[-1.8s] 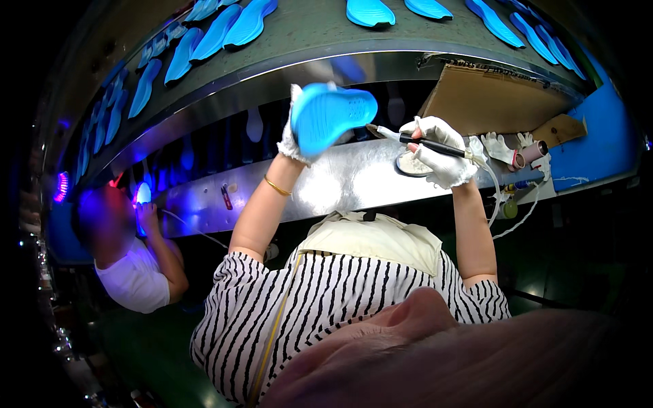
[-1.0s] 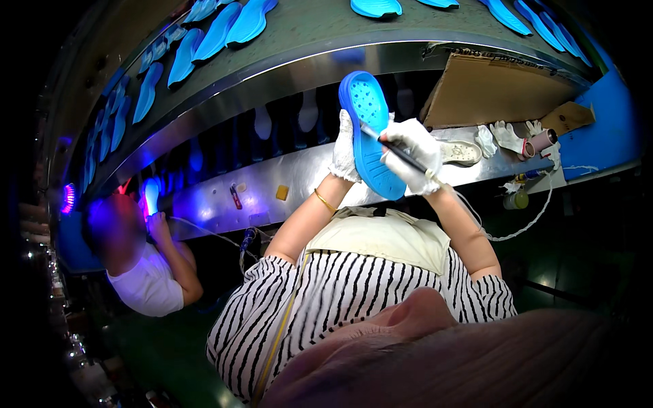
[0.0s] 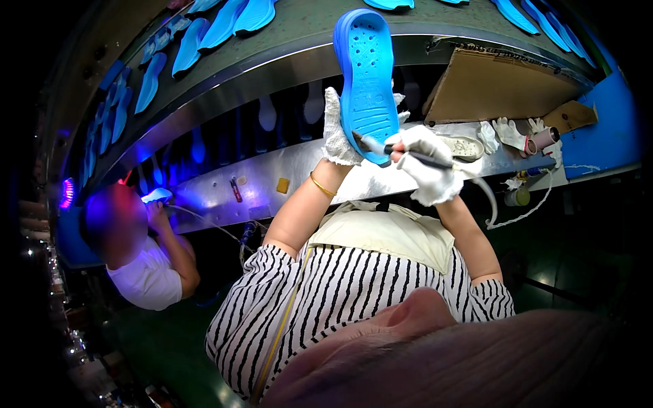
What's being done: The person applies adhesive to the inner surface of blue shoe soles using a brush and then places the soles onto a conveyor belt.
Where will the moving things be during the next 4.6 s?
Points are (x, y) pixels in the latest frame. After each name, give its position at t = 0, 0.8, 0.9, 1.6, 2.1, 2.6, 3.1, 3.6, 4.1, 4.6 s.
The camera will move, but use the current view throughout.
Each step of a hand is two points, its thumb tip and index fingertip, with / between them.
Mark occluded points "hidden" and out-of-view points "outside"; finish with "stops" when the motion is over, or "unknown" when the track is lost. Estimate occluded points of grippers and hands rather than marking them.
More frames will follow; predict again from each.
black-handled glue brush with feed tube: (402, 154) (404, 155) (406, 169) (413, 151) (430, 146) (465, 106) (415, 149) (475, 136) (485, 152) (466, 146)
blue shoe sole: (367, 88) (358, 68) (360, 71) (402, 110) (406, 122) (412, 119) (398, 96) outside outside outside
left hand: (323, 89)/(382, 78) (313, 73)/(374, 61) (315, 69)/(374, 60) (390, 81)/(404, 99) (401, 90)/(415, 113) (387, 91)/(427, 111) (364, 79)/(415, 88) (304, 1)/outside (316, 1)/outside (220, 49)/(214, 38)
right hand: (398, 157)/(401, 149) (401, 166)/(399, 159) (401, 177)/(399, 171) (408, 164)/(404, 153) (425, 160)/(422, 149) (457, 109)/(461, 102) (407, 142)/(411, 136) (469, 139)/(477, 134) (478, 149)/(484, 143) (459, 143)/(463, 135)

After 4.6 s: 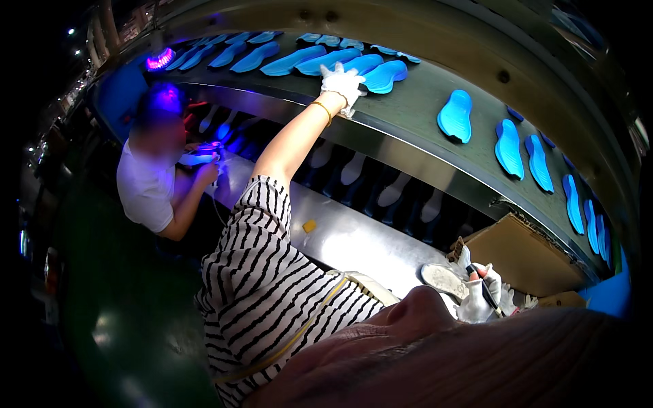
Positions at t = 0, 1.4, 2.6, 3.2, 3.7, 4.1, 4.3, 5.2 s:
black-handled glue brush with feed tube: (477, 280) (448, 251) (446, 264) (442, 267) (444, 268) (442, 258) (450, 259) (465, 268)
blue shoe sole: (385, 75) (423, 253) (430, 221) (428, 194) (450, 220) (435, 225) (434, 227) (400, 309)
left hand: (364, 94)/(366, 82) (417, 204)/(443, 221) (410, 196)/(442, 226) (393, 178)/(454, 195) (445, 205)/(458, 219) (452, 207)/(450, 219) (449, 211)/(447, 223) (407, 293)/(414, 294)
right hand: (474, 276)/(481, 272) (441, 246)/(450, 239) (433, 260)/(436, 258) (435, 265)/(442, 262) (434, 273)/(438, 268) (434, 264)/(438, 258) (444, 265)/(448, 259) (463, 265)/(469, 263)

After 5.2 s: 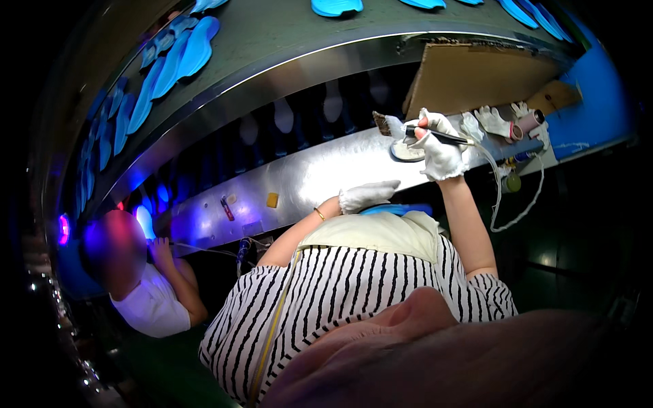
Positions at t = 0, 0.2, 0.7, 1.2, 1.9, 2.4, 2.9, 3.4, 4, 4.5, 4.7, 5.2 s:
black-handled glue brush with feed tube: (420, 133) (430, 135) (431, 142) (421, 120) (391, 162) (406, 142) (403, 149) (391, 163) (399, 156) (407, 149) (408, 148) (402, 170)
blue shoe sole: (396, 210) (406, 207) (373, 143) (383, 153) (361, 124) (356, 118) (356, 90) (352, 80) (376, 88) (393, 124) (395, 130) (376, 100)
left hand: (389, 191)/(399, 184) (402, 199)/(392, 189) (352, 132)/(380, 139) (360, 119)/(398, 127) (320, 99)/(372, 99) (305, 95)/(366, 88) (310, 99)/(368, 84) (305, 91)/(365, 75) (330, 75)/(383, 80) (379, 94)/(397, 112) (386, 100)/(398, 121) (339, 91)/(389, 93)
right hand: (415, 132)/(420, 125) (426, 133)/(430, 127) (428, 140)/(430, 133) (408, 119)/(414, 109) (382, 161)/(382, 152) (396, 145)/(397, 137) (394, 151)/(397, 143) (386, 171)/(385, 164) (394, 166)/(394, 157) (402, 164)/(398, 156) (403, 162)/(401, 157) (392, 171)/(392, 162)

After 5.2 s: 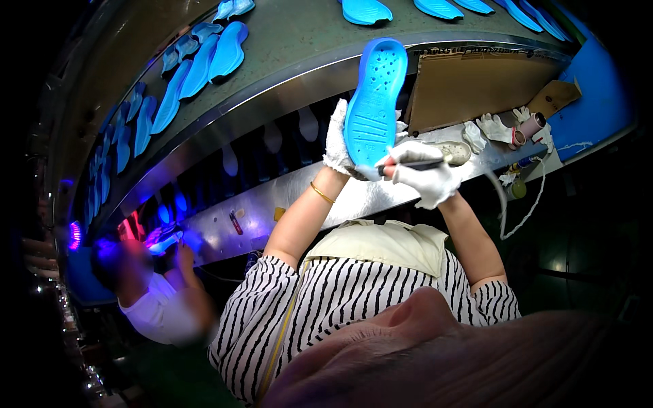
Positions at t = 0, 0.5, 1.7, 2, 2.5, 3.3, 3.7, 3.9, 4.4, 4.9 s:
black-handled glue brush with feed tube: (400, 168) (416, 140) (417, 164) (437, 160) (447, 159) (409, 151) (416, 146) (419, 145) (419, 145) (382, 139)
blue shoe sole: (374, 107) (378, 113) (368, 113) (346, 81) (285, 22) stops
blue shoe sole: (228, 51) (228, 51) (228, 51) (228, 51) (228, 51) (228, 51) (175, 86) (156, 123) (334, 173) (370, 158)
left hand: (340, 100)/(387, 101) (344, 108)/(384, 105) (338, 109)/(370, 106) (302, 74)/(361, 69) (319, 40)/(335, 40) (198, 110)/(192, 97) (193, 104)/(187, 92) (117, 127)/(134, 96) (289, 123)/(354, 122) (327, 122)/(365, 113)
right hand: (391, 169)/(391, 161) (402, 139)/(404, 130) (413, 163)/(407, 156) (430, 164)/(435, 159) (438, 159)/(444, 157) (406, 154)/(404, 149) (408, 150)/(409, 142) (410, 150)/(411, 140) (410, 147)/(414, 135) (372, 143)/(376, 127)

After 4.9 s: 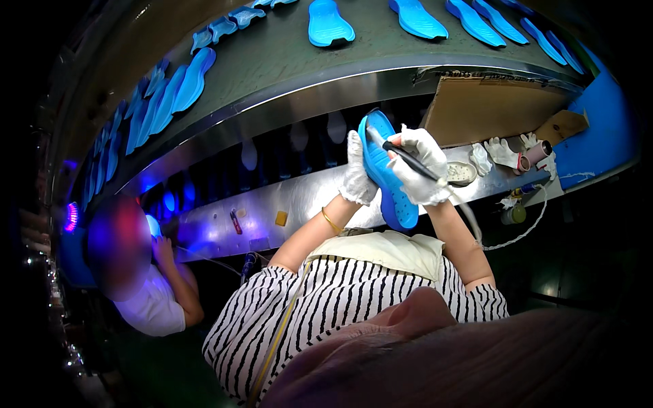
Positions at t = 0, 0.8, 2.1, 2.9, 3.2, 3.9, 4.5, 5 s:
black-handled glue brush with feed tube: (401, 154) (411, 187) (403, 190) (408, 174) (427, 169) (410, 173) (391, 199) (413, 192)
blue shoe sole: (387, 170) (373, 178) (377, 134) (376, 149) (362, 119) (389, 173) (372, 156) (370, 154)
left hand: (348, 130)/(384, 126) (341, 156)/(383, 164) (348, 125)/(392, 123) (386, 116)/(394, 116) (344, 107)/(371, 110) (363, 143)/(399, 145) (337, 134)/(381, 131) (325, 126)/(377, 123)
right hand: (390, 157)/(397, 142) (403, 190)/(405, 183) (398, 202)/(396, 195) (404, 186)/(404, 178) (421, 180)/(419, 171) (403, 172)/(407, 160) (390, 200)/(386, 188) (404, 195)/(404, 185)

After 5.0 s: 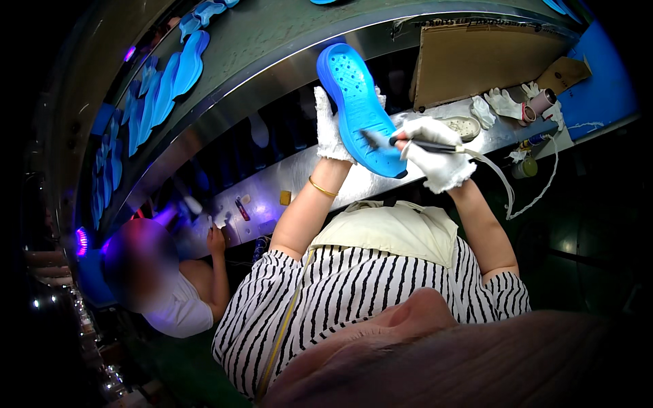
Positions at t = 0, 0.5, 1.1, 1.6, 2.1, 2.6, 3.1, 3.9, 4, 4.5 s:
black-handled glue brush with feed tube: (410, 144) (413, 145) (405, 152) (405, 157) (399, 144) (407, 142) (436, 112) (441, 153) (443, 143) (436, 140)
blue shoe sole: (360, 111) (363, 82) (358, 75) (357, 75) (385, 87) (403, 119) (398, 117) (347, 81) (341, 71) (266, 1)
left hand: (312, 91)/(365, 81) (316, 96)/(372, 74) (313, 85)/(371, 69) (313, 78)/(372, 69) (345, 68)/(381, 79) (385, 92)/(399, 110) (360, 89)/(402, 106) (300, 70)/(360, 70) (290, 61)/(356, 58) (277, 31)/(292, 20)
right hand: (401, 148)/(400, 138) (405, 151)/(408, 141) (402, 158)/(400, 149) (403, 166)/(402, 159) (400, 160)/(396, 150) (407, 156)/(403, 150) (430, 115)/(430, 106) (430, 153)/(427, 147) (435, 147)/(434, 142) (428, 145)/(431, 138)

